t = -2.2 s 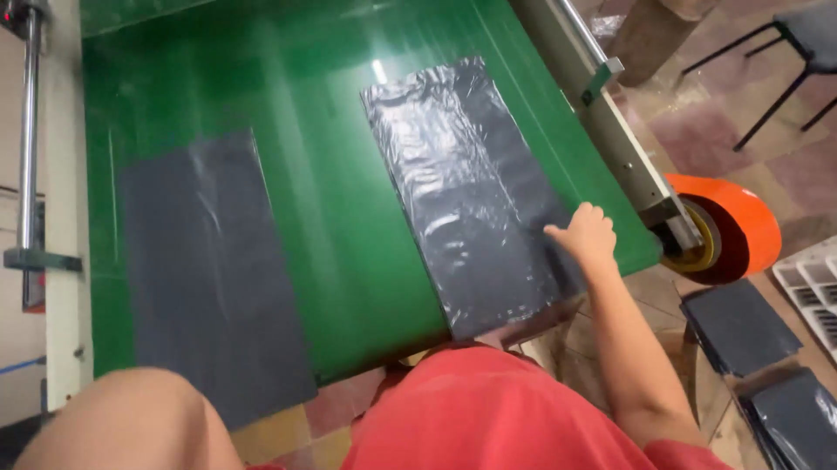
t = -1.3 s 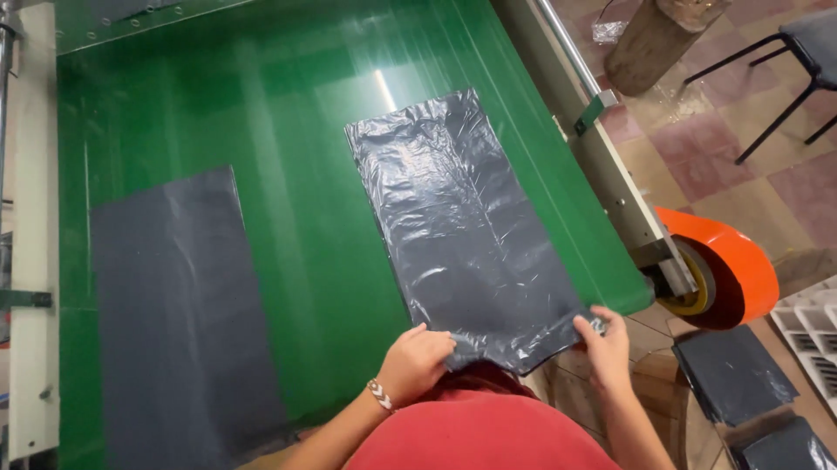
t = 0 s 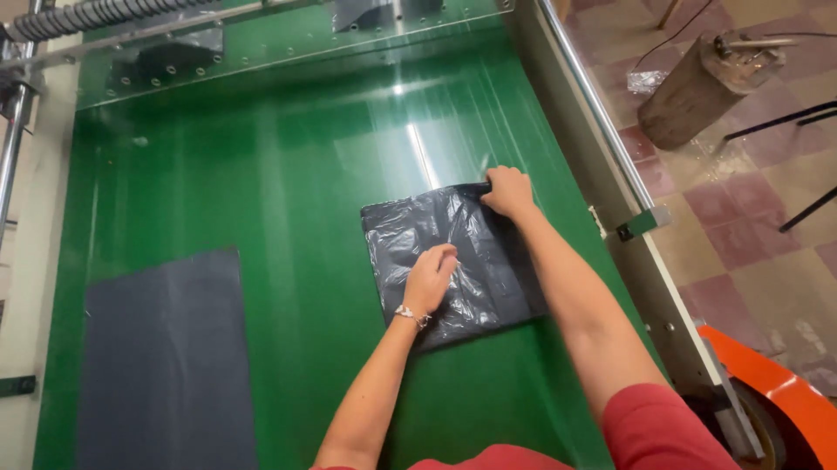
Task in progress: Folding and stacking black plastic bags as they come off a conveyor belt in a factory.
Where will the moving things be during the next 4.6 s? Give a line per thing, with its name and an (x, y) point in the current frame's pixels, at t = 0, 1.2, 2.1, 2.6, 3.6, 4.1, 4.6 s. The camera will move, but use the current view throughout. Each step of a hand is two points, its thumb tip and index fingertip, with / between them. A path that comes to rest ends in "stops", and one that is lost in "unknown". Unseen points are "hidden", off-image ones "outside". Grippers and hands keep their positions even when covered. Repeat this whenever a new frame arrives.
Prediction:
glossy black plastic bag: (454, 265) (461, 301) (466, 304) (482, 342) stops
matte black plastic bag: (167, 372) (167, 372) (167, 372) (167, 372) (167, 372) (200, 395) (215, 337)
left hand: (454, 255)/(455, 250) (455, 312)/(431, 273) (418, 343)/(413, 348) (445, 302)/(460, 348) outside outside (20, 381)/(29, 377)
right hand: (482, 198)/(490, 184) (447, 306)/(465, 265) (440, 358)/(437, 315) (487, 400)/(478, 401) outside outside (206, 331)/(210, 334)

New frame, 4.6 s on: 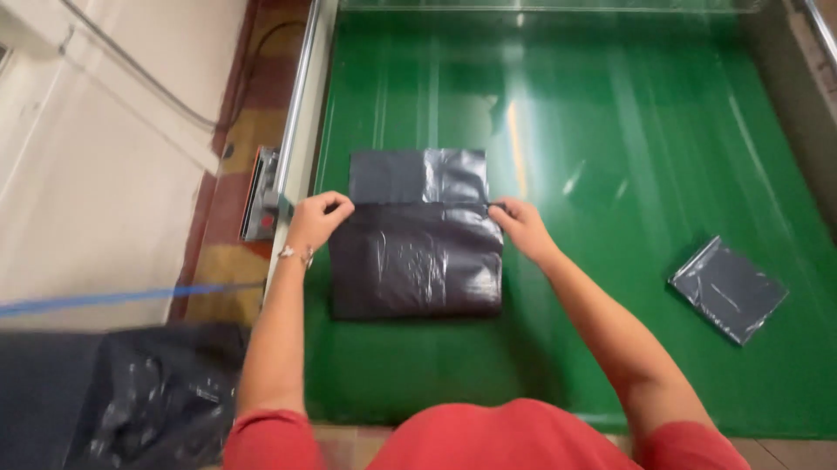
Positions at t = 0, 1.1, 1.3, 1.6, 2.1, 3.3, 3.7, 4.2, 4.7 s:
matte black plastic bag: (417, 238) (405, 236) (410, 245) (410, 243) (435, 284) (608, 300) (686, 269) (677, 278) (789, 375)
left hand: (353, 206)/(354, 206) (316, 189)/(353, 198) (330, 213)/(334, 211) (364, 287)/(359, 267) (429, 329)/(422, 325) (645, 296)/(629, 285) (722, 252)/(700, 243) (706, 266)/(678, 241) (806, 373)/(836, 372)
right hand: (491, 210)/(489, 215) (462, 243)/(458, 236) (466, 264)/(461, 261) (470, 270)/(464, 263) (423, 335)/(419, 330) (659, 331)/(676, 310) (766, 298)/(797, 282) (755, 309)/(794, 292) outside

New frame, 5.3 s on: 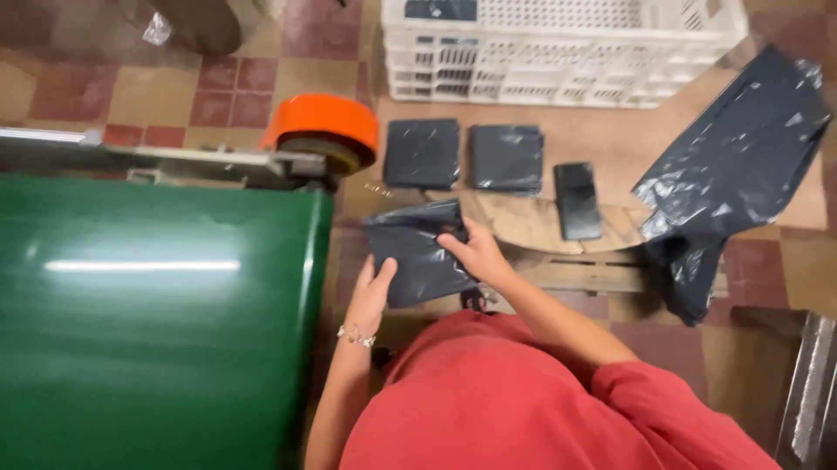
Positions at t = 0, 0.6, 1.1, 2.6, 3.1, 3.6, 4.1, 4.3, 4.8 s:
matte black plastic bag: (418, 252) (505, 157) (510, 151) hidden hidden hidden hidden hidden hidden
left hand: (391, 256)/(371, 255) (478, 165)/(465, 160) (518, 176)/(496, 146) outside outside outside outside outside (133, 385)/(107, 391)
right hand: (437, 234)/(440, 225) (524, 148)/(534, 140) (520, 146)/(509, 138) (235, 418)/(225, 423) (219, 427)/(217, 425) (211, 392)/(206, 388) (224, 354)/(214, 346) (233, 341)/(226, 330) (233, 358)/(217, 350)

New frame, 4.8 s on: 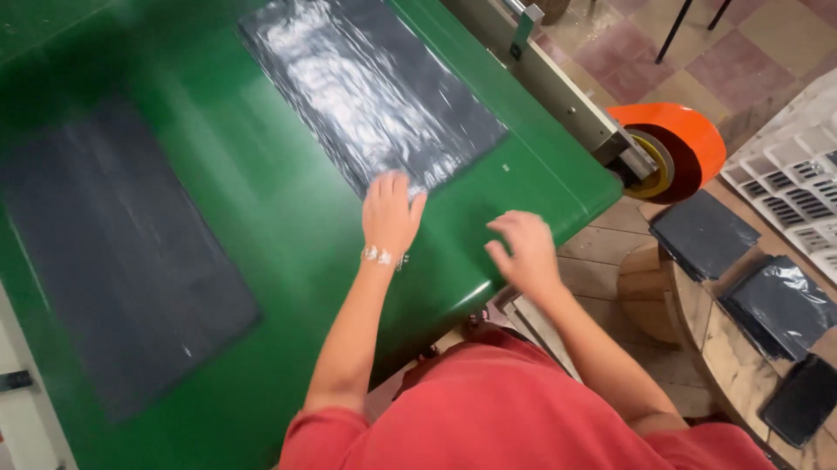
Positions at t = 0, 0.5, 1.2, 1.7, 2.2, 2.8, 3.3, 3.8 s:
glossy black plastic bag: (370, 89) (435, 153) (427, 159) (430, 161) (429, 164) (401, 161) (395, 148) (412, 157)
left hand: (424, 194)/(407, 181) (445, 190)/(407, 161) (459, 222)/(431, 181) (481, 307)/(467, 288) (440, 285)/(440, 275) (320, 152)/(312, 152) (413, 141)/(405, 138) (299, 190)/(346, 165)
right hand: (490, 241)/(489, 227) (442, 310)/(438, 265) (547, 227)/(575, 197) (550, 214)/(563, 195) (571, 149)/(546, 178) (405, 56)/(418, 70) (408, 100)/(405, 83) (483, 126)/(469, 123)

